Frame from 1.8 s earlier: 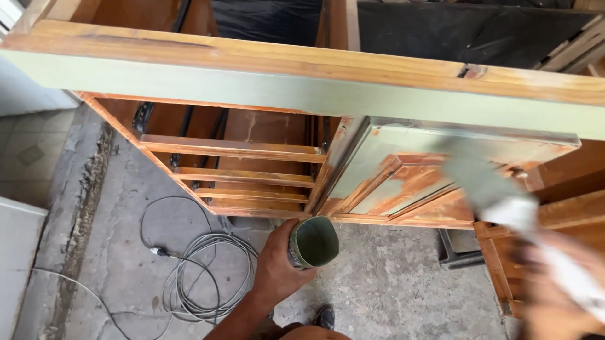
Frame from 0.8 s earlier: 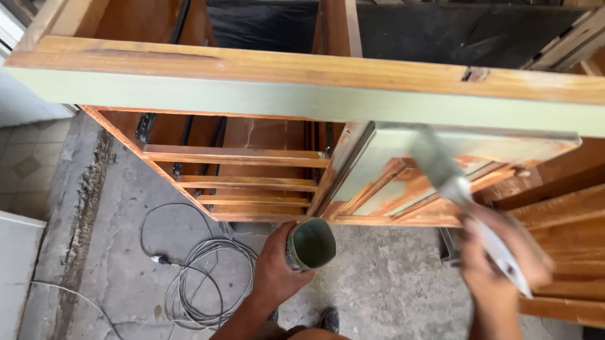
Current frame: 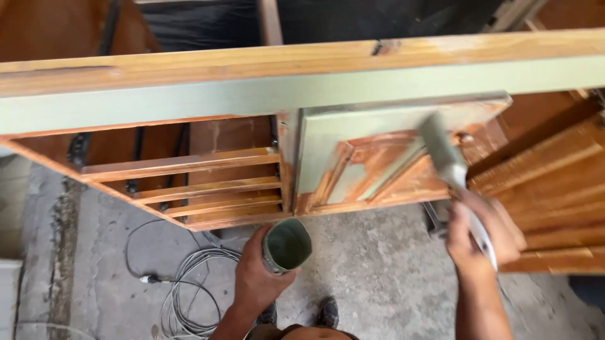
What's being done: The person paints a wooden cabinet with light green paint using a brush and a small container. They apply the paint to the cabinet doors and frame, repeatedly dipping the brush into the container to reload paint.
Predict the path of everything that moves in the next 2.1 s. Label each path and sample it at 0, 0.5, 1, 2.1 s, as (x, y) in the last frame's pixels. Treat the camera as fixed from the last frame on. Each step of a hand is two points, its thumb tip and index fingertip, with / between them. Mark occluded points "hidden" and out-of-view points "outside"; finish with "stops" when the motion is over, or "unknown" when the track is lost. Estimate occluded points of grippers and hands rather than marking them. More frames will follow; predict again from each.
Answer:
white-handled paintbrush: (455, 176) (445, 181) (503, 174) (565, 131)
small green paint container: (287, 246) (292, 242) (303, 241) (306, 241)
left hand: (296, 268)/(270, 224) (304, 267)/(277, 224) (314, 265)/(289, 220) (315, 263)/(289, 220)
right hand: (453, 201)/(447, 197) (445, 215)/(437, 205) (511, 196)/(507, 189) (591, 125)/(581, 144)

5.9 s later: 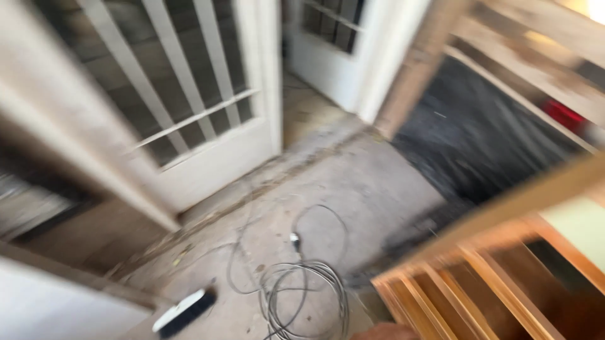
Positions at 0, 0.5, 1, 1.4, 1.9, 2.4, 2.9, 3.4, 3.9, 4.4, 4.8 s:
left hand: outside/(431, 335) outside outside outside outside outside outside outside outside outside outside

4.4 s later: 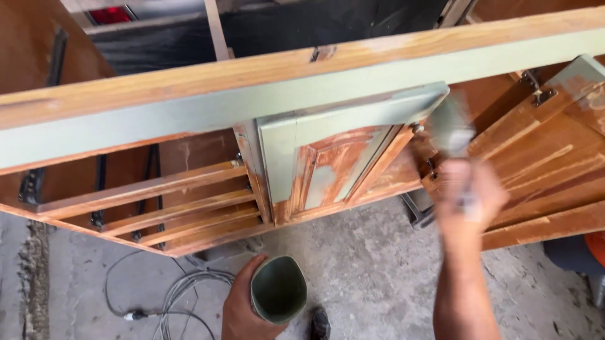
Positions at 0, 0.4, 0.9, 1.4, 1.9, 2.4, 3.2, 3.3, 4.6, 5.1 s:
white-handled paintbrush: (457, 142) (369, 179) (473, 122) (514, 92) (509, 92) (382, 128) (414, 106) (433, 105) (296, 222) (273, 210)
small green paint container: (278, 290) (280, 291) (285, 289) (285, 289) (284, 287) (283, 295) (246, 305) (242, 305) (232, 310) (179, 302)
left hand: (300, 316)/(261, 257) (295, 315)/(261, 260) (304, 310)/(265, 258) (307, 308)/(265, 255) (308, 311)/(263, 256) (308, 318)/(262, 262) (264, 327)/(223, 274) (260, 328)/(219, 274) outside/(209, 282) (185, 333)/(169, 266)
right hand: (449, 176)/(438, 176) (392, 207)/(392, 219) (522, 124)/(514, 122) (536, 76)/(537, 83) (539, 79)/(538, 90) (413, 114)/(407, 122) (431, 96)/(439, 105) (455, 101)/(454, 108) (297, 254)/(299, 253) (264, 232)/(263, 242)

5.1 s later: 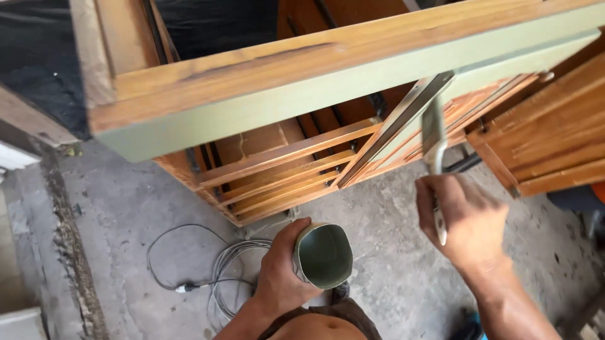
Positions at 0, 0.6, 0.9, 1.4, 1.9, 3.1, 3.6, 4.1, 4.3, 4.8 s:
white-handled paintbrush: (436, 159) (472, 127) (464, 129) (368, 256) (213, 245) hidden outside outside outside outside
small green paint container: (323, 256) (274, 275) (274, 273) (231, 286) (89, 226) outside outside outside outside outside
left hand: (334, 282)/(307, 224) (277, 292)/(264, 234) (284, 297)/(260, 235) (240, 313)/(194, 267) (106, 237)/(59, 209) outside outside outside outside outside
right hand: (426, 180)/(426, 190) (455, 147)/(464, 154) (454, 156)/(457, 162) (367, 257)/(364, 255) (205, 254)/(201, 253) unknown

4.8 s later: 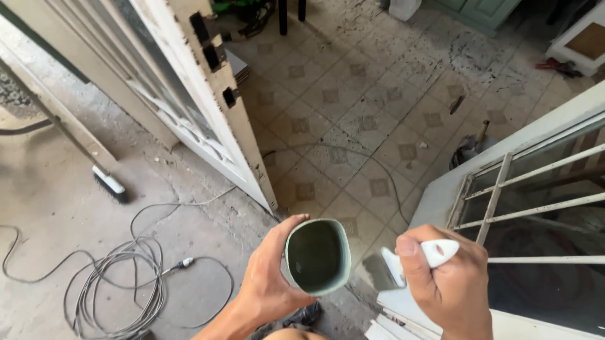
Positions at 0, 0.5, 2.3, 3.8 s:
white-handled paintbrush: (401, 265) (380, 265) (25, 262) outside
small green paint container: (318, 257) (292, 260) outside outside
left hand: (316, 293)/(303, 217) (303, 292)/(277, 221) outside outside
right hand: (409, 240)/(408, 256) (389, 239)/(385, 253) (22, 254)/(41, 246) outside

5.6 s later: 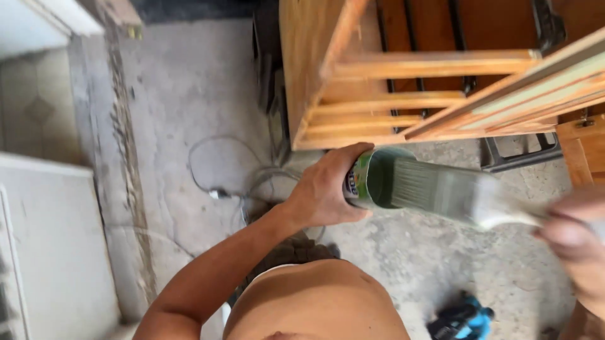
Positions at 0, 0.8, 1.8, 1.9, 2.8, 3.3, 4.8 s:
white-handled paintbrush: (492, 203) (488, 218) (588, 208) (594, 196) (521, 138) (470, 141) (567, 147)
small green paint container: (380, 178) (423, 207) (455, 186) (462, 173) (418, 188) (407, 203) (413, 203)
left hand: (365, 213)/(370, 146) (407, 238)/(403, 178) (441, 212)/(440, 164) (452, 197)/(447, 153) (426, 205)/(406, 163) (418, 219)/(394, 174) (426, 220)/(399, 172)
right hand: (553, 213)/(540, 221) (484, 223)/(480, 213) outside outside (532, 153)/(523, 152) (477, 148)/(469, 149) (589, 168)/(579, 176)

